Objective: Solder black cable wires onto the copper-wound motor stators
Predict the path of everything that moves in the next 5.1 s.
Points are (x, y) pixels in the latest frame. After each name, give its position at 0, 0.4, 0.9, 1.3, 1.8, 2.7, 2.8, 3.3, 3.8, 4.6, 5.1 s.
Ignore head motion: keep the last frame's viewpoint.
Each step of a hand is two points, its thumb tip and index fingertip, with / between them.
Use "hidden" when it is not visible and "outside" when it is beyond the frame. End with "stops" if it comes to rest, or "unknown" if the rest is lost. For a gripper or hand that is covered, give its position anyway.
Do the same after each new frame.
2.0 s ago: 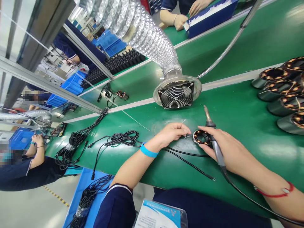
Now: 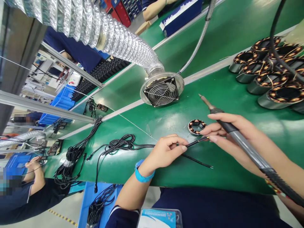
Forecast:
soldering iron: (232, 130) (226, 131) (213, 134) (222, 132) (223, 141) (218, 138) (217, 137) (203, 132) (201, 132) (228, 142) (228, 154)
black power cable: (150, 145) (146, 147) (149, 148) (148, 147) (152, 146) (152, 145) (152, 145) (152, 147) (151, 147) (154, 146) (156, 146)
left hand: (187, 148)/(187, 148) (186, 146)/(187, 148) (193, 139)/(187, 150) (187, 132)/(182, 136) (182, 131)/(180, 134) (183, 130)/(181, 133) (183, 130)/(181, 133) (183, 129)/(180, 133) (181, 131)/(179, 132) (188, 138)/(185, 140) (188, 137)/(185, 140)
right hand: (209, 135)/(208, 119) (205, 136)/(204, 121) (195, 139)/(194, 123) (200, 130)/(198, 113) (218, 141)/(214, 139) (214, 141)/(215, 139) (211, 141)/(211, 139) (189, 132)/(184, 119) (187, 131)/(183, 120) (218, 148)/(220, 143) (221, 157)/(218, 158)

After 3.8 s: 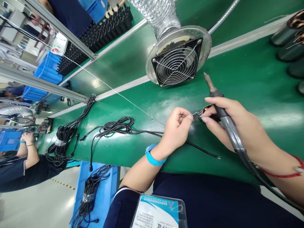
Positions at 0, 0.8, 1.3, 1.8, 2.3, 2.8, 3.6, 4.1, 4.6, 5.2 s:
soldering iron: (225, 118) (260, 133) (255, 146) (258, 142) (239, 130) (225, 130) (236, 128) (246, 125) (264, 149) (260, 148)
copper-wound motor stator: (209, 113) (214, 114) (214, 114) (214, 114) (212, 114) (210, 115) (211, 114) (214, 114) stops
black power cable: (154, 132) (158, 132) (159, 132) (159, 132) (159, 132) (157, 132) (159, 133) (160, 132) (164, 133) (165, 133)
left hand: (192, 116)/(190, 118) (200, 125)/(196, 127) (200, 123)/(196, 127) (200, 123)/(197, 126) (200, 122)/(197, 124) (211, 119)/(197, 125) (198, 123)/(203, 126) (197, 123)/(199, 126) (198, 124)/(201, 128) (199, 124)/(202, 128)
right hand: (203, 116)/(202, 101) (244, 139)/(244, 133) (244, 149)/(240, 150) (242, 149)/(238, 146) (219, 127)/(211, 111) (209, 124)/(204, 112) (211, 123)/(207, 109) (220, 121)/(220, 104) (262, 158)/(251, 150) (252, 154)/(242, 134)

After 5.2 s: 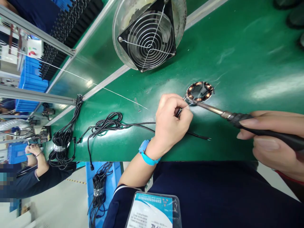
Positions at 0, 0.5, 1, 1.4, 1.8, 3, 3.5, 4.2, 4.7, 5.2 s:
soldering iron: (249, 123) (251, 94) (237, 94) (213, 100) (218, 103) (224, 99) outside (250, 97) (203, 106) (202, 108)
copper-wound motor stator: (199, 92) (199, 92) (198, 93) (199, 98) (203, 101) (148, 82) stops
copper-wound motor stator: hidden hidden hidden hidden hidden hidden hidden (207, 95) (183, 110) (181, 109)
black power cable: (148, 123) (148, 123) (145, 124) (137, 125) (140, 124) (134, 125) stops
left hand: (183, 107)/(186, 111) (183, 106)/(186, 111) (185, 107)/(184, 106) (179, 103)/(175, 109) (201, 99)/(189, 107) (173, 104)/(164, 96) (181, 109)/(180, 115) (170, 98)/(166, 98) (174, 99)/(172, 103) (172, 104)/(165, 110)
right hand: (241, 131)/(230, 111) (219, 99)/(205, 78) (207, 95)/(193, 80) (196, 102)/(181, 89) (199, 105)/(187, 92) (197, 103)/(191, 86) (270, 76)/(261, 58) (229, 95)/(218, 93) (184, 114)/(182, 97) (184, 114)/(180, 99)

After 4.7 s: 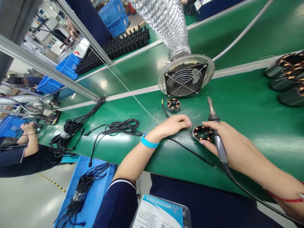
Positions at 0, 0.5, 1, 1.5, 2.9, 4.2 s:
soldering iron: (218, 136) (215, 138) (219, 136) (229, 135) (239, 137) (249, 138)
copper-wound motor stator: (202, 134) (199, 133) (204, 131) (212, 129) (217, 125) (217, 125)
black power cable: (189, 150) (189, 150) (189, 150) (189, 150) (198, 144) (191, 131)
left hand: (192, 124)/(190, 127) (191, 128)/(184, 131) (193, 127)/(190, 135) (204, 137)/(201, 140) (206, 138)/(198, 151) (198, 125)/(194, 128)
right hand: (201, 138)/(201, 125) (199, 138)/(197, 126) (201, 136)/(200, 126) (214, 134)/(207, 122) (213, 137)/(216, 122) (243, 139)/(236, 134)

